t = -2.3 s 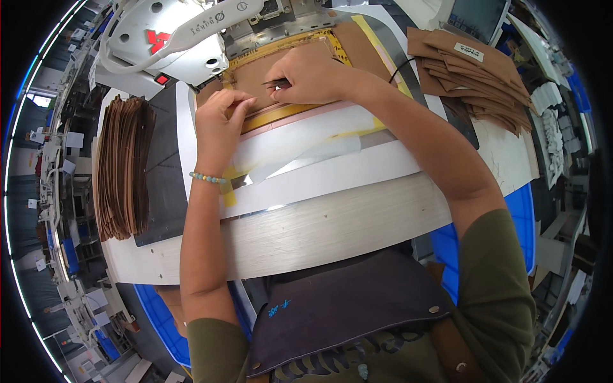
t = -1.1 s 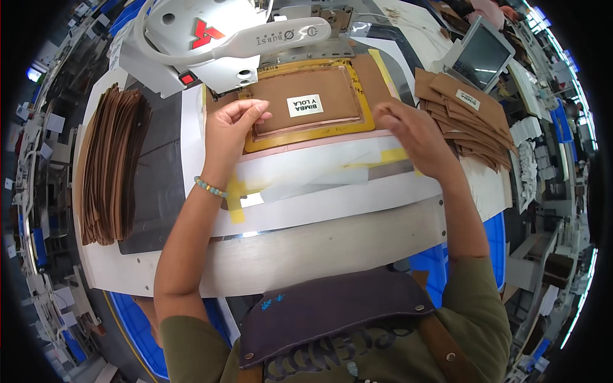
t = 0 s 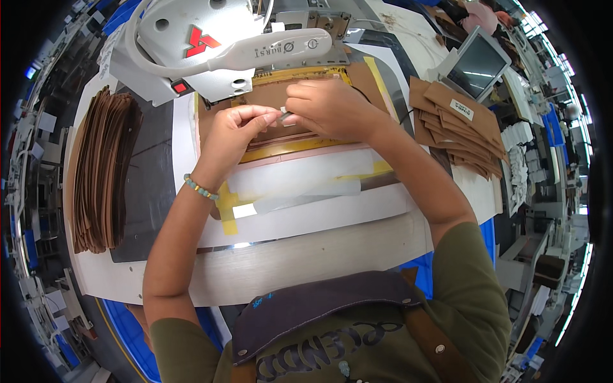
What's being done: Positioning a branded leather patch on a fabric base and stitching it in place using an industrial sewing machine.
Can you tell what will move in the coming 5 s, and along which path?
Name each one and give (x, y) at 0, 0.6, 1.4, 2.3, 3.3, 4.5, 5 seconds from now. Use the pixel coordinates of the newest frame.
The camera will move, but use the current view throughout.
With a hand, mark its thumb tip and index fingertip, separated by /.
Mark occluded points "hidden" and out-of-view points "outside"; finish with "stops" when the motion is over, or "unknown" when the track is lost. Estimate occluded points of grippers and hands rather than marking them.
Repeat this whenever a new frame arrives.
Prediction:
red and black thread snips: (286, 114) (347, 111) (316, 96) (285, 105) (440, 180) stops
left hand: (273, 116)/(280, 116) (272, 111)/(280, 111) (268, 112)/(270, 114) (266, 113)/(272, 112) (262, 116)/(263, 113) stops
right hand: (290, 126)/(301, 113) (335, 119)/(335, 100) (301, 107)/(307, 102) (282, 119)/(303, 110) (409, 363)/(335, 374) (271, 106)/(268, 112) (288, 87)/(288, 90)

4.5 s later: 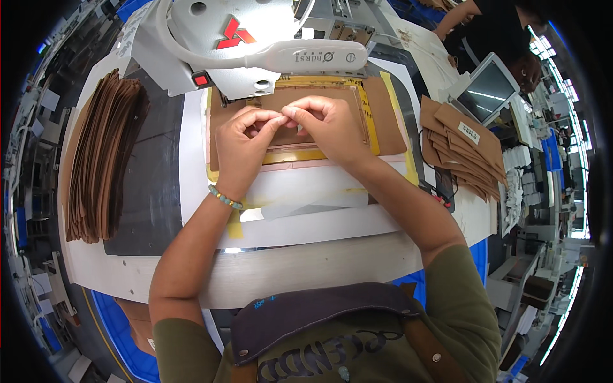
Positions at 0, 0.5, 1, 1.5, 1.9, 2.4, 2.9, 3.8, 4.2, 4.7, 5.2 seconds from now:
left hand: (279, 121)/(280, 119) (279, 120)/(276, 121) (277, 120)/(277, 118) (256, 109)/(253, 108) (250, 107)/(246, 109) (251, 106)/(247, 110) (249, 106)/(245, 111) (252, 105)/(248, 109) (253, 105)/(250, 109) (258, 107)/(253, 109) (264, 110)/(261, 110)
right hand: (288, 112)/(284, 118) (308, 94)/(306, 97) (298, 119)/(296, 116) (267, 105)/(266, 103) (268, 90)/(266, 89) (266, 95)/(266, 91) (267, 96)/(267, 92) (267, 95)/(266, 91) (268, 94)/(266, 91) (269, 103)/(265, 98) (270, 106)/(269, 102)

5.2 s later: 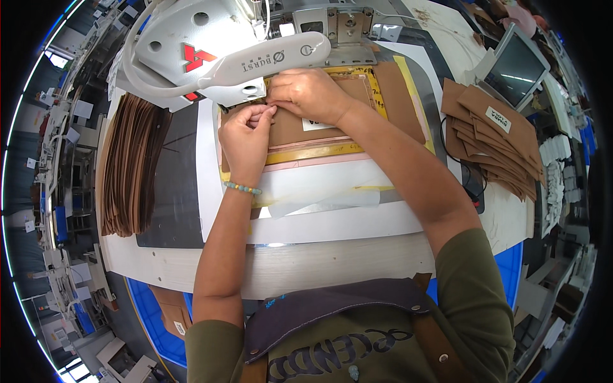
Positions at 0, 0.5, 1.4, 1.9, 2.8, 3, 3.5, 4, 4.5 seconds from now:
right hand: (275, 105)/(274, 101) (276, 90)/(275, 89) (277, 93)/(277, 91) (278, 94)/(277, 93) unknown

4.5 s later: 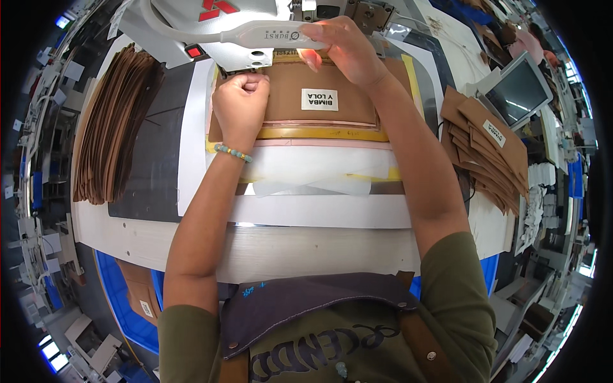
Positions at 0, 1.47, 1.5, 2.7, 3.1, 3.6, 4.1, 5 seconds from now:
white gooseneck LED lamp: (283, 35) (277, 41) (277, 41) (269, 46) (269, 46) (269, 46) (269, 46) (259, 54)
right hand: (307, 32)/(298, 53) (309, 39)/(318, 69) (309, 39)/(317, 69) (277, 74)/(278, 70) (279, 74)/(270, 68) (280, 78)/(277, 73) (280, 70)/(279, 67) (285, 44)/(294, 76)

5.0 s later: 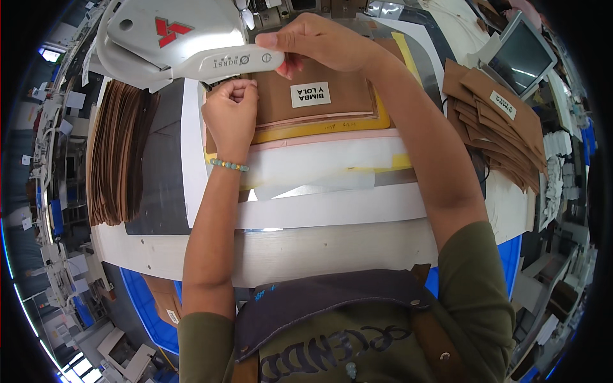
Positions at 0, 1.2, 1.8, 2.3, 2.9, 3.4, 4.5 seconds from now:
left hand: (253, 85)/(253, 87) (249, 82)/(248, 83) (249, 83)/(248, 84) (248, 83)/(246, 85) (249, 87)/(248, 88) (252, 86)/(252, 83) (278, 86)/(280, 83)
right hand: (257, 46)/(277, 75) (260, 64)/(293, 81) (256, 46)/(287, 80) (261, 34)/(279, 78) (264, 64)/(266, 77) (275, 81)/(286, 81) (301, 89)/(318, 93)

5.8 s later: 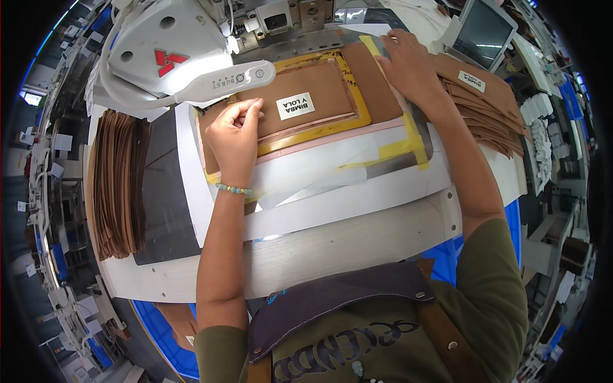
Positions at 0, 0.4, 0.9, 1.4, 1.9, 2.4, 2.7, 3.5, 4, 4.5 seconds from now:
red and black thread snips: (394, 41) (403, 67) stops
left hand: (259, 104)/(259, 103) (243, 104)/(242, 105) (236, 106)/(234, 112) stops
right hand: (374, 54)/(383, 41) (266, 83)/(271, 80) (245, 72)/(243, 72) stops

